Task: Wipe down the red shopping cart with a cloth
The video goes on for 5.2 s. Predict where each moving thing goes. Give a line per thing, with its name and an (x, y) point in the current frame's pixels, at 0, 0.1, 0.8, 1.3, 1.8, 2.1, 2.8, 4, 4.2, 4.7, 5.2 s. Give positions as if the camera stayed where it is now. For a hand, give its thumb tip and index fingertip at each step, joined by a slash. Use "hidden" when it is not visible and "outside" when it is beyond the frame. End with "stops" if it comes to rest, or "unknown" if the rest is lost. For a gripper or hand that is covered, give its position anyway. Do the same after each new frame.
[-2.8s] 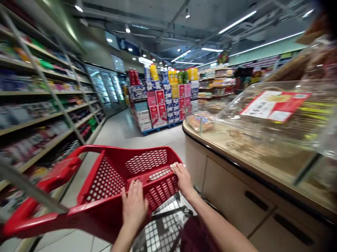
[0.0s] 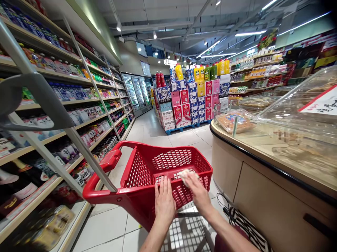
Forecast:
red shopping cart: (158, 180) (158, 180) (162, 180) (164, 178) (164, 178) (159, 181) (158, 188) (163, 179) (161, 174) stops
small white cloth: (185, 175) (177, 178) (205, 167) (187, 171) (167, 176) (188, 171) (140, 212) (185, 196) (185, 175) (197, 187) (203, 188)
left hand: (171, 196)/(170, 179) (170, 197)/(169, 179) (171, 197)/(167, 180) (171, 196)/(168, 179) (164, 197)/(161, 180) (119, 198)/(112, 182) (115, 207)/(115, 185) (151, 196)/(153, 178) (160, 193)/(160, 176) stops
right hand: (196, 185)/(187, 176) (192, 187)/(183, 179) (210, 178)/(202, 168) (198, 182)/(187, 172) (181, 189)/(171, 181) (197, 181)/(187, 169) (153, 212)/(142, 210) (188, 191)/(182, 188) (191, 184)/(186, 182) (200, 185)/(196, 186) (210, 185)/(204, 184)

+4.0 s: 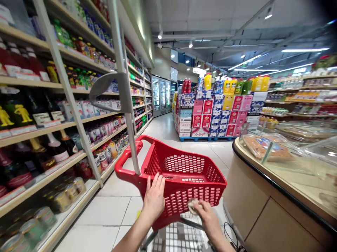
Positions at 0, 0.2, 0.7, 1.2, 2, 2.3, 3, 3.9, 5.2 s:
red shopping cart: (175, 181) (174, 176) (173, 175) (172, 176) (176, 183) (176, 184) (163, 185) (168, 183) (173, 180)
small white cloth: (193, 206) (197, 185) (208, 202) (214, 206) (163, 174) (136, 167) (122, 129) (123, 137) (159, 173)
left hand: (161, 193)/(165, 177) (169, 193)/(172, 177) (171, 193)/(173, 178) (171, 193)/(174, 178) (129, 188)/(133, 171) (127, 190)/(133, 171) (120, 191)/(127, 171) (121, 193)/(128, 171) (137, 198)/(141, 175)
right hand: (198, 203)/(192, 198) (202, 196)/(197, 192) (212, 201)/(206, 200) (222, 206)/(215, 201) (174, 186)/(163, 178) (144, 179)/(134, 170) (125, 147)/(112, 144) (131, 157)/(118, 154) (171, 187)/(161, 178)

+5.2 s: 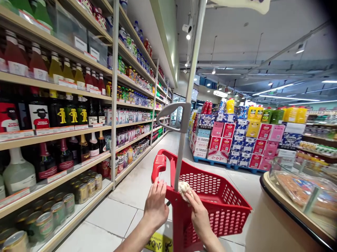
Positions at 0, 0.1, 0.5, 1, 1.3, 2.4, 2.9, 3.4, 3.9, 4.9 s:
red shopping cart: (199, 200) (201, 201) (206, 200) (212, 200) (217, 200) (209, 192) (211, 196) (210, 198) stops
small white cloth: (184, 189) (193, 194) (223, 207) (235, 203) (237, 190) (193, 175) (200, 175) (236, 202) (225, 194) (215, 185)
left hand: (163, 207)/(168, 186) (172, 211)/(176, 190) (196, 197)/(192, 188) (197, 188)/(196, 177) (203, 193)/(204, 181) (200, 178)/(199, 171) (208, 182)/(209, 178) (225, 199)/(228, 190) (218, 192)/(220, 187) (216, 188)/(216, 185)
right hand: (195, 207)/(186, 195) (202, 210)/(193, 196) (223, 224)/(214, 206) (245, 215)/(228, 197) (251, 214)/(236, 197) (243, 203)/(237, 192) (243, 205)/(239, 193) (244, 209)/(242, 195) (243, 211)/(240, 198) (239, 209)/(237, 196)

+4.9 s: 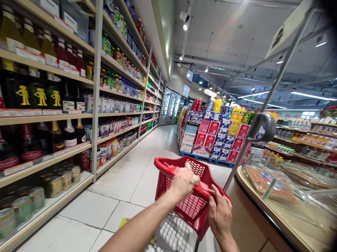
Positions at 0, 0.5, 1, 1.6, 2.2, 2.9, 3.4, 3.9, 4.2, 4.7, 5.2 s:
red shopping cart: (189, 190) (188, 189) (188, 188) (190, 189) (190, 190) (174, 185) (165, 191) (162, 199) (165, 199) (169, 199) (171, 200)
small white cloth: (193, 177) (200, 183) (188, 175) (204, 184) (184, 177) (199, 202) (183, 194) (154, 197) (162, 199) (134, 190) (134, 189)
left hand: (194, 180)/(194, 178) (196, 187)/(198, 181) (191, 175)/(190, 175) (199, 184)/(200, 181) (185, 181)/(185, 178) (196, 207)/(198, 201) (182, 199)/(187, 191) (154, 200)/(160, 191) (154, 202)/(161, 194) (132, 195)/(139, 187) (133, 197)/(139, 186)
right hand: (211, 199)/(211, 187) (204, 193)/(205, 181) (208, 194)/(212, 181) (208, 194)/(211, 182) (214, 194)/(214, 184) (215, 196)/(210, 187) (215, 203)/(211, 197) (216, 206)/(218, 198) (194, 210)/(192, 199) (188, 210)/(184, 200) (189, 212)/(186, 203)

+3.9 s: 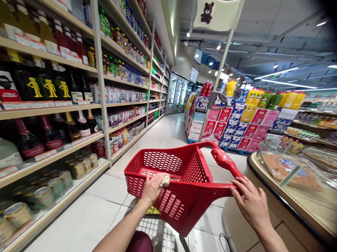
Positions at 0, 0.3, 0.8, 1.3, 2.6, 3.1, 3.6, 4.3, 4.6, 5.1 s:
red shopping cart: (174, 182) (176, 182) (180, 182) (183, 183) (194, 178) (194, 173) (194, 174) (180, 181) (180, 185) (179, 191)
small white cloth: (165, 180) (174, 182) (146, 174) (146, 172) (186, 177) (200, 177) (203, 179) (208, 184) (167, 180) (150, 183)
left hand: (166, 183)/(171, 175) (166, 185)/(173, 177) (145, 178)/(151, 171) (146, 180)/(151, 170) (183, 180)/(188, 171) (197, 181)/(203, 172) (200, 180)/(206, 173) (199, 186)/(205, 179) (164, 182)/(170, 176) (144, 187)/(152, 181)
right hand: (230, 190)/(231, 182) (206, 193)/(204, 183) (200, 193)/(196, 184) (202, 195)/(197, 186) (242, 186)/(235, 176) (251, 184)/(252, 171) (253, 185)/(254, 172) (251, 190)/(246, 177) (247, 191)/(244, 178) (242, 190)/(240, 178)

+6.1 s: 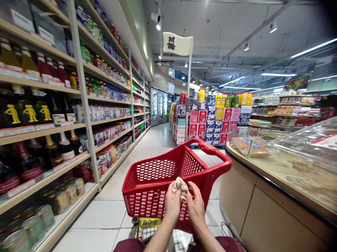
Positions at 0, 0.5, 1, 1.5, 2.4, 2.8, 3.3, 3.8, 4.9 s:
small white cloth: (181, 188) (191, 197) (210, 190) (209, 178) (169, 180) (126, 200) (134, 197) (155, 214) (168, 211)
left hand: (178, 189)/(176, 180) (189, 191)/(189, 191) (194, 203)/(195, 193) (177, 207)/(179, 195) (142, 218)/(144, 206) (117, 230)/(119, 218) (124, 229)/(127, 217) (139, 223)/(142, 211) (176, 223)/(179, 220)
right hand: (187, 192)/(188, 183) (200, 193)/(199, 189) (217, 191)/(217, 179) (216, 185)/(209, 177) (174, 200)/(167, 192) (130, 212)/(125, 206) (141, 212)/(135, 206) (158, 220)/(153, 215) (175, 220)/(167, 204)

